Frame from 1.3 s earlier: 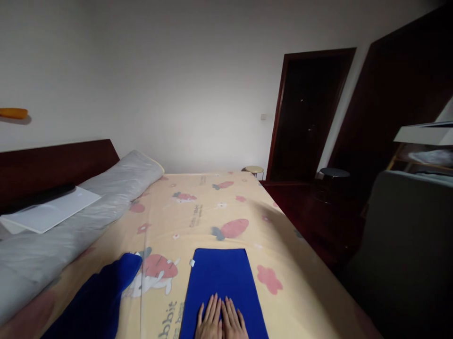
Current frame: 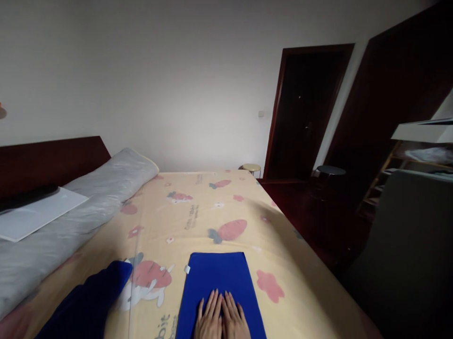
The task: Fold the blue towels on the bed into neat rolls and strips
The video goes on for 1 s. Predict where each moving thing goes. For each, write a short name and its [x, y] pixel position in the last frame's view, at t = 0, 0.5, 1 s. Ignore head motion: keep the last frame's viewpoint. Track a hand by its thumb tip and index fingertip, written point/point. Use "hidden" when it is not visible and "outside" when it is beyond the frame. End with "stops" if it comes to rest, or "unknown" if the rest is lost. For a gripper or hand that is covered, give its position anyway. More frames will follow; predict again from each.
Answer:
left hand: [214, 314]/[222, 296] [214, 274]/[216, 260] [202, 267]/[204, 253]
right hand: [224, 319]/[219, 298] [225, 275]/[226, 262] [230, 267]/[237, 256]

